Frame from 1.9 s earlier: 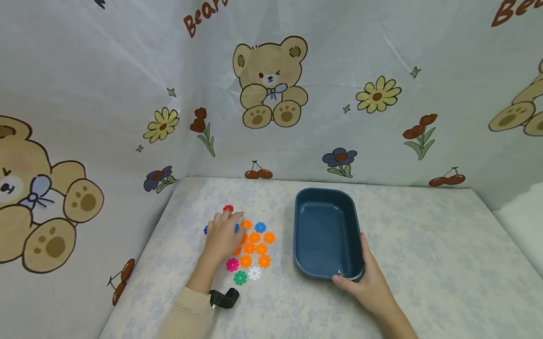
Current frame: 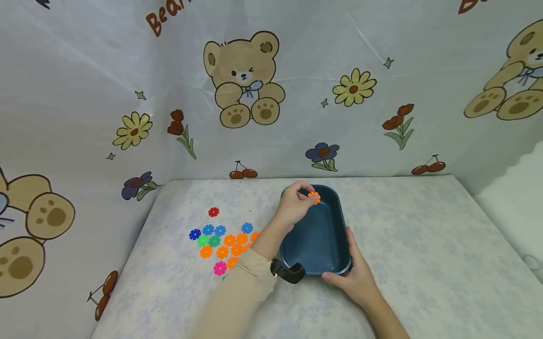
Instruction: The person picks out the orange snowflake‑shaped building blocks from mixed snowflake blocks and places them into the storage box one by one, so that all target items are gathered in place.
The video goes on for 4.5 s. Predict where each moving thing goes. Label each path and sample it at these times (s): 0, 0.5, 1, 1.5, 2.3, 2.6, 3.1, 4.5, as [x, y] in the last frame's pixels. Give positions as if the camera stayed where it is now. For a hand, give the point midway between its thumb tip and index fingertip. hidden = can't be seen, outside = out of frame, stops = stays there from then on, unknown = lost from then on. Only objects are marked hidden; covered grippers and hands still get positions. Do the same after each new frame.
orange snowflake block: [314, 197] [319, 200] [318, 207] stops
orange snowflake block: [255, 237] [255, 237] [255, 237] [255, 237] [255, 237] [255, 237] [257, 236] [319, 222]
left hand: [320, 195] [325, 200] [325, 207] [326, 204] [272, 209] [257, 230] [260, 239] [323, 221]

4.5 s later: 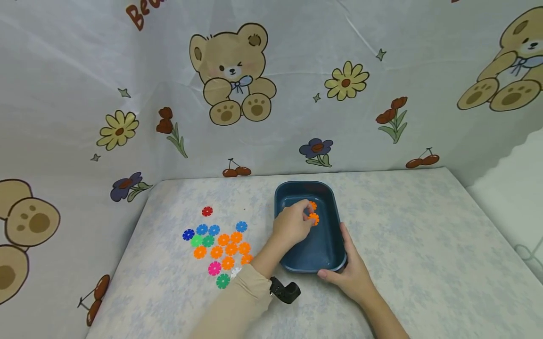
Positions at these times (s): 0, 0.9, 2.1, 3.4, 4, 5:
orange snowflake block: [244, 249] [244, 249] [244, 249] [245, 247] [246, 248] [302, 230]
left hand: [318, 218] [317, 216] [325, 213] [247, 248] [249, 251] [307, 231]

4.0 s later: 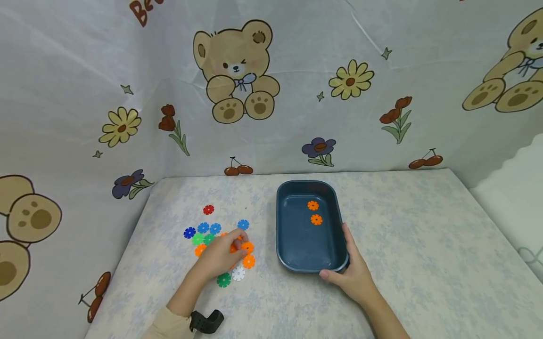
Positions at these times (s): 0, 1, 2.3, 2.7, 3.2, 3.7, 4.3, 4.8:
orange snowflake block: [248, 248] [305, 230] [318, 237] [318, 234] [319, 229] stops
left hand: [250, 251] [309, 231] [322, 239] [322, 235] [323, 230] [294, 246] [253, 268] [259, 256]

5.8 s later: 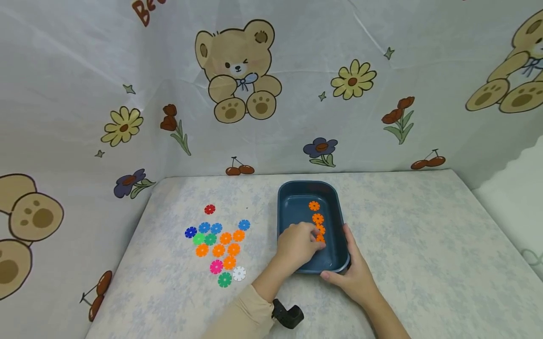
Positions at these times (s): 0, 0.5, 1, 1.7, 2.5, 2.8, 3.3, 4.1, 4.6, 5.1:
orange snowflake block: [238, 235] [238, 235] [238, 235] [240, 237] [242, 238] [246, 236] [275, 236] [320, 252] stops
left hand: [327, 242] [326, 247] [327, 243] [260, 236] [247, 240] [251, 239] [281, 238] [324, 255] [323, 257] [299, 246]

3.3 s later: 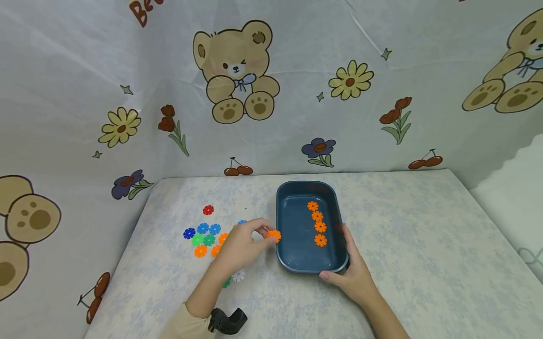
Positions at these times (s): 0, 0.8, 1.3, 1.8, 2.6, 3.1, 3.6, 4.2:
orange snowflake block: [274, 236] [318, 252] stops
orange snowflake block: [228, 263] [228, 263] [228, 263] [228, 263] [228, 263] [229, 265] [241, 247] [292, 211]
left hand: [280, 238] [323, 255] [322, 256] [298, 246] [232, 263] [233, 267] [245, 246] [299, 209]

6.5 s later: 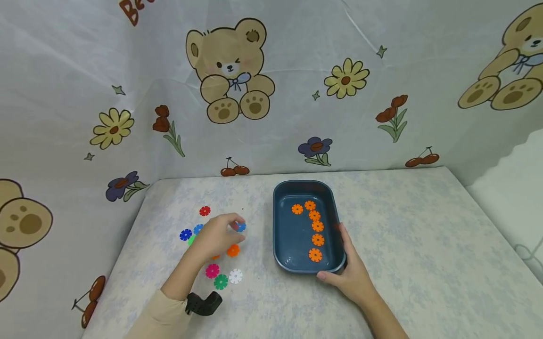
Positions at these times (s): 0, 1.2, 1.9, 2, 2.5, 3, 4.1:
orange snowflake block: [233, 250] [231, 251] [230, 251] [231, 251] [245, 237] [289, 215] [299, 219]
left hand: [250, 231] [236, 255] [237, 256] [238, 256] [251, 234] [294, 213] [308, 218]

